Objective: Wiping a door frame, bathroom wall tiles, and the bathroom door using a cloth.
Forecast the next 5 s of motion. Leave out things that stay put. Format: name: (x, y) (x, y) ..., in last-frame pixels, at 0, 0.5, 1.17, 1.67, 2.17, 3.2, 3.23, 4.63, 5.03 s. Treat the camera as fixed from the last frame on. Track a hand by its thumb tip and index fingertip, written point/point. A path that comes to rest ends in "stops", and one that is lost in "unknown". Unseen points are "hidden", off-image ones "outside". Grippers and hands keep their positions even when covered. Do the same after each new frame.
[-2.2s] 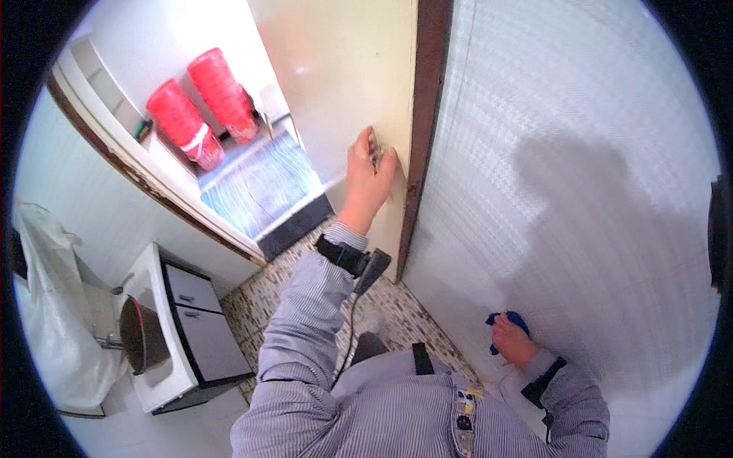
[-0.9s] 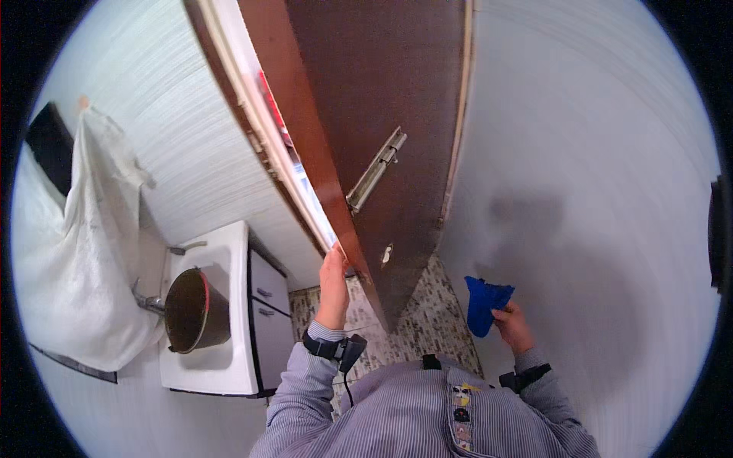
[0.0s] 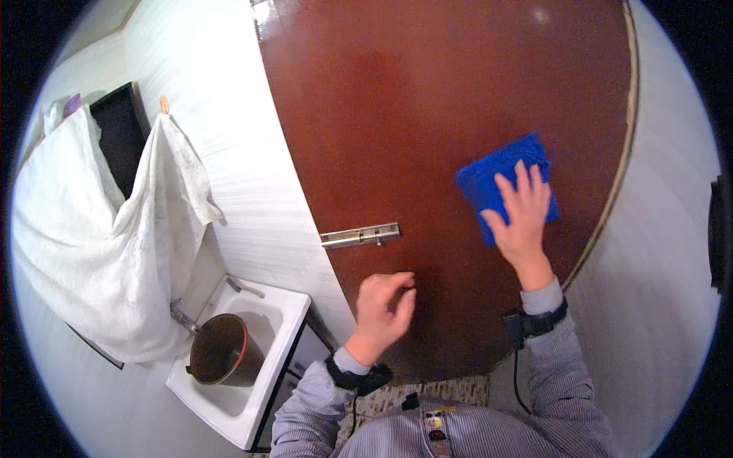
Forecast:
blue cleaning cloth: (504, 185) (421, 146) (353, 81) (514, 82) (605, 163) (368, 154) (375, 153) (584, 208) (558, 180)
brown wooden door with cream back: (447, 172) (470, 182) (464, 177) stops
left hand: (407, 294)/(405, 278) (407, 225)/(404, 200) (354, 123)/(346, 88) (520, 132)/(534, 102) (594, 209)/(609, 186) (367, 189)/(353, 161) (375, 190)/(361, 161) (572, 244)/(586, 218) (542, 223)/(552, 193)
right hand: (495, 210)/(507, 180) (406, 188)/(395, 156) (350, 113)/(338, 89) (507, 105)/(506, 72) (584, 177)/(604, 162) (365, 184)/(356, 156) (372, 183)/(363, 155) (567, 228)/(589, 212) (548, 208)/(558, 182)

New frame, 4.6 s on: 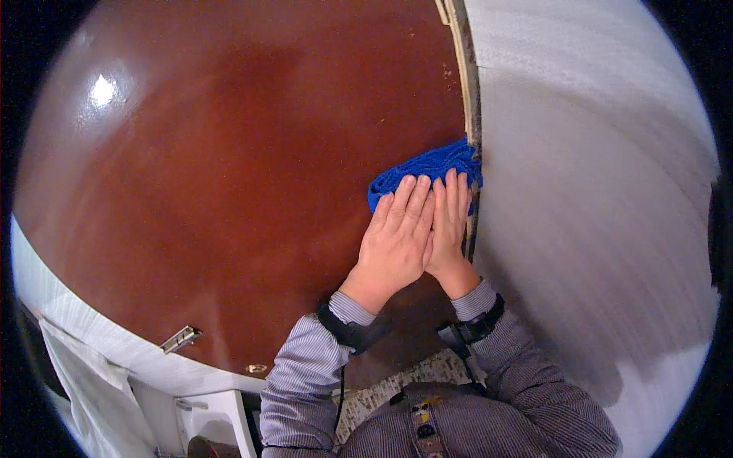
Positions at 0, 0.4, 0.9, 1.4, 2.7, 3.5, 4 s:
blue cleaning cloth: (426, 176) (353, 174) (400, 207) (361, 238) (254, 298) (220, 341) (262, 294)
left hand: (429, 234)/(432, 192) (362, 243)/(351, 199) (411, 258)/(404, 220) (374, 295)/(364, 262) (285, 339)/(254, 319) (254, 367)/(224, 354) (302, 338)/(273, 317)
right hand: (413, 217)/(437, 176) (358, 223)/(353, 179) (402, 237)/(403, 203) (365, 277)/(362, 244) (273, 330)/(252, 307) (238, 364)/(218, 355) (286, 319)/(265, 301)

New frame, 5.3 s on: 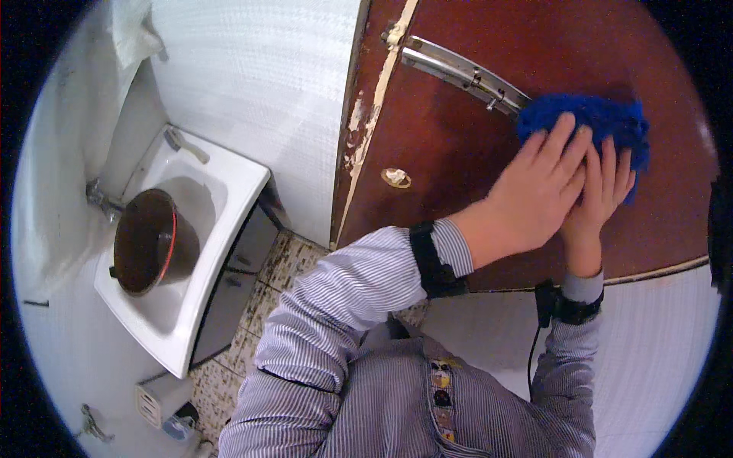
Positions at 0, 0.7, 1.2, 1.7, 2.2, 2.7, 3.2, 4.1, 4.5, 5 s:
blue cleaning cloth: (585, 133) (444, 186) (363, 186) (405, 220) (484, 245) (461, 193) (442, 164) (601, 260) (544, 263) (466, 255)
left hand: (566, 203)/(578, 164) (444, 243)/(439, 212) (380, 229)/(357, 201) (432, 261)/(422, 233) (491, 287)/(483, 261) (471, 258)/(461, 222) (449, 242)/(445, 209) (566, 288)/(588, 283) (516, 278)/(530, 275) (436, 257)/(456, 258)
right hand: (572, 166)/(585, 137) (445, 219)/(429, 201) (364, 215)/(347, 202) (413, 246)/(397, 233) (488, 272)/(477, 258) (452, 221)/(438, 202) (438, 201)/(423, 175) (586, 270)/(606, 272) (525, 271)/(538, 271) (448, 244)/(459, 244)

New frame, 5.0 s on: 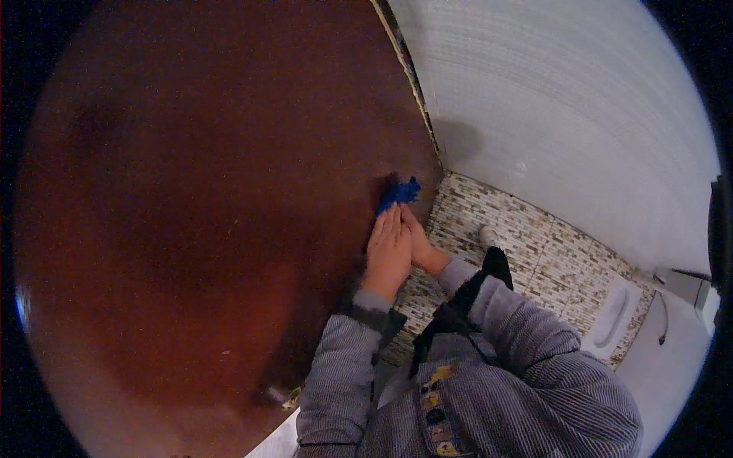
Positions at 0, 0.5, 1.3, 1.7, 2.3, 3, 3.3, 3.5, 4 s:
blue cleaning cloth: (397, 196) (373, 118) (383, 209) (295, 242) (392, 114) (437, 161) (424, 215) (412, 251) (429, 157)
left hand: (401, 248)/(402, 219) (406, 200)/(398, 158) (402, 282)/(398, 245) (375, 303)/(337, 277) (418, 186)/(415, 150) (443, 197)/(444, 174) (430, 240)/(431, 221) (420, 281)/(417, 258) (446, 195)/(446, 168)
right hand: (383, 226)/(384, 202) (377, 161)/(385, 116) (377, 256)/(384, 217) (315, 290)/(292, 256) (394, 148)/(397, 109) (424, 182)/(422, 173) (420, 229)/(423, 215) (406, 260)/(410, 244) (426, 173)/(431, 154)

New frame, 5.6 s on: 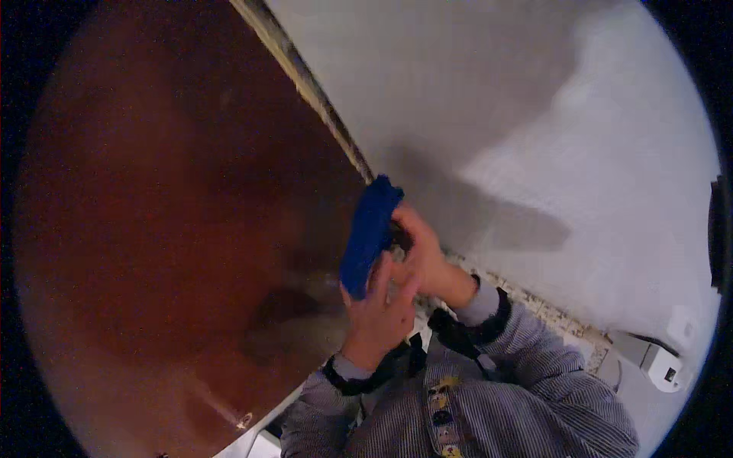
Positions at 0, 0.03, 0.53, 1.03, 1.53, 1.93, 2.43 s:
blue cleaning cloth: (370, 232) (374, 234) (516, 17) outside hidden hidden hidden
left hand: (406, 290)/(407, 263) (411, 295)/(412, 267) (528, 163)/(540, 97) (424, 75)/(380, 6) unknown
right hand: (372, 257)/(379, 221) (378, 258)/(385, 220) (535, 84)/(513, 28) (399, 13)/outside unknown

